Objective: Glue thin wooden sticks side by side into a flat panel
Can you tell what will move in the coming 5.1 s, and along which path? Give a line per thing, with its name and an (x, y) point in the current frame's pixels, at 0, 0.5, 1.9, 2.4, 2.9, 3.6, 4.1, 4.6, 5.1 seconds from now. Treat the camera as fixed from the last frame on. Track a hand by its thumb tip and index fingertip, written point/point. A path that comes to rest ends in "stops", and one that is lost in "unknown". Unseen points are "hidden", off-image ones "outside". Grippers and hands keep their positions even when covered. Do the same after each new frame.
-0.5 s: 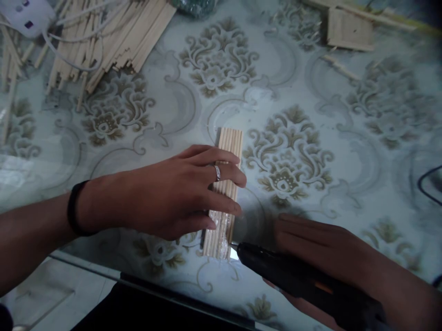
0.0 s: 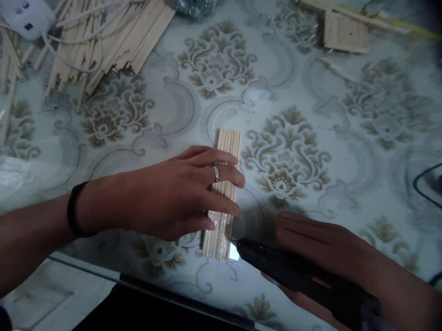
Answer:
black hot glue gun: (306, 279) (304, 273) (303, 259) (303, 256) (303, 253) (303, 250) (302, 247) (300, 245) (300, 244)
left hand: (215, 224)/(229, 218) (213, 220)/(229, 217) (214, 221)/(235, 209) (213, 226)/(239, 205) (216, 227)/(242, 203) (213, 227)/(242, 204) (214, 228)/(246, 205) (216, 226)/(250, 199) (215, 225)/(255, 202)
right hand: (278, 256)/(290, 278) (270, 253)/(287, 273) (274, 246)/(293, 269) (271, 237)/(297, 264) unknown

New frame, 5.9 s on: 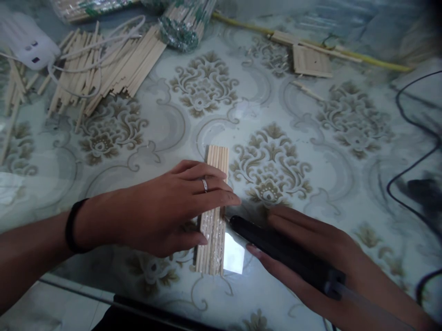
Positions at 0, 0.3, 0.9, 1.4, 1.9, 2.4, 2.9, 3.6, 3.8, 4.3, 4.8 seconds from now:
long wooden stick panel: (213, 210) (214, 210) (213, 213) (205, 229) stops
black hot glue gun: (287, 253) (288, 254) (299, 269) (289, 275) (282, 270) (280, 273) (281, 271) (280, 266) (280, 264) (279, 258) (282, 257)
left hand: (209, 241)/(242, 213) (208, 237)/(240, 211) (208, 244)/(236, 218) (206, 247)/(236, 232) (202, 250)/(229, 216) (203, 252)/(232, 215) (203, 253)/(230, 216) (202, 250)/(232, 216) (203, 251)/(233, 214) (204, 258)/(232, 212) (206, 256)/(235, 208)
right hand: (252, 239)/(258, 253) (250, 239)/(252, 248) (258, 261)/(270, 269) (253, 258)/(264, 268) (254, 254)/(261, 269) (258, 251)/(268, 274) (254, 255)/(262, 270) (255, 249)/(260, 265) (254, 245)/(265, 266) (253, 245)/(258, 259) (254, 244)/(260, 260)

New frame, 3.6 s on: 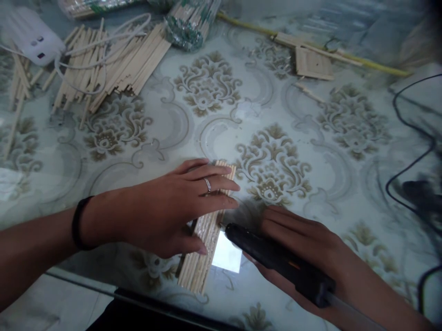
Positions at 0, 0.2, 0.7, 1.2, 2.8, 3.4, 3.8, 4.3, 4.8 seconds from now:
black hot glue gun: (280, 260) (280, 258) (280, 253) (282, 252) hidden (280, 241) (279, 238) (279, 235) (282, 233)
left hand: (205, 245)/(234, 212) (205, 246)/(235, 211) (207, 253)/(235, 208) (208, 250)/(237, 205) (210, 254)/(240, 205) (209, 249)/(240, 206) (207, 244)/(244, 199) (204, 254)/(240, 184) (205, 258)/(241, 190)

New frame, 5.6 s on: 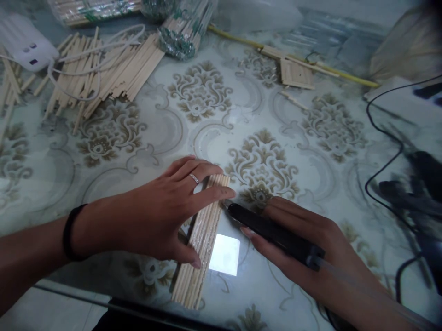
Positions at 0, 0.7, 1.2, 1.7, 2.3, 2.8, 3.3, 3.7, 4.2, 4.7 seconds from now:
long wooden stick panel: (203, 240) (203, 241) (201, 243) (199, 247) (196, 253) stops
black hot glue gun: (275, 234) (275, 232) (276, 230) (276, 228) (279, 226) (281, 219) (280, 217) (279, 216) (280, 216) (280, 221)
left hand: (199, 266)/(231, 197) (196, 267)/(231, 199) (193, 271)/(232, 200) (192, 273)/(233, 201) (197, 265)/(234, 203) (206, 258)/(232, 198) (206, 244)/(224, 188) (204, 241)/(224, 192) (202, 242)/(220, 190) (204, 241)/(221, 190)
right hand: (244, 225)/(245, 232) (243, 223)/(252, 237) (244, 220)/(253, 235) (246, 220)/(259, 237) (247, 219)/(266, 239) (249, 214)/(262, 227) (247, 211)/(272, 229) (249, 209)/(277, 229) (248, 209)/(273, 229) (248, 214)/(274, 232)

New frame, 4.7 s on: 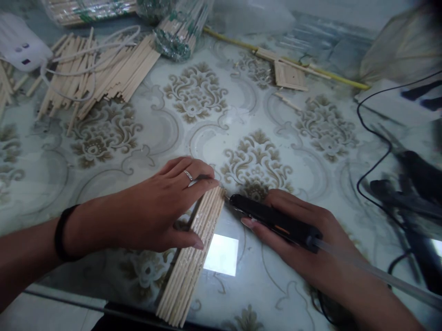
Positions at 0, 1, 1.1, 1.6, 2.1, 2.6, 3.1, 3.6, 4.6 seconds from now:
long wooden stick panel: (193, 255) (194, 255) (193, 255) (193, 254) (196, 251) (208, 237) (216, 228) (214, 227) (212, 237)
black hot glue gun: (275, 221) (274, 229) (274, 230) (275, 218) (276, 222) (320, 197) (327, 199) (321, 198) (330, 178)
left hand: (200, 242)/(216, 191) (202, 244)/(219, 193) (202, 244)/(219, 193) (201, 245)/(219, 191) (207, 243)/(222, 190) (206, 233)/(222, 184) (214, 237)/(222, 191) (211, 240)/(220, 193) (203, 254)/(226, 203)
right hand: (243, 214)/(269, 232) (241, 224)/(261, 239) (241, 226)/(262, 240) (243, 212)/(270, 231) (244, 218)/(269, 237) (306, 191)/(248, 203) (317, 191)/(249, 199) (306, 194)/(248, 197) (304, 174)/(258, 178)

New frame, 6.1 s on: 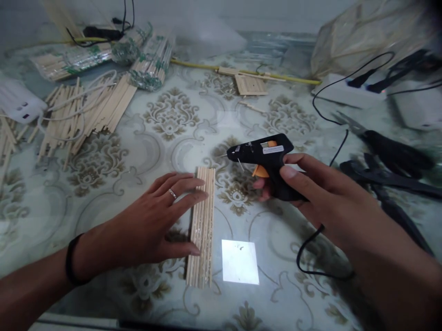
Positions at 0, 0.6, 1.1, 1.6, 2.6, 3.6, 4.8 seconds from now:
black hot glue gun: (268, 157) (275, 155) (281, 168) (267, 175) (260, 178) (259, 182) (261, 188)
right hand: (277, 163)/(276, 173) (309, 171)/(282, 158) (271, 172)/(275, 163) (258, 183)/(257, 171) (250, 183)/(249, 181) (250, 188)/(244, 179) (255, 191)/(252, 186)

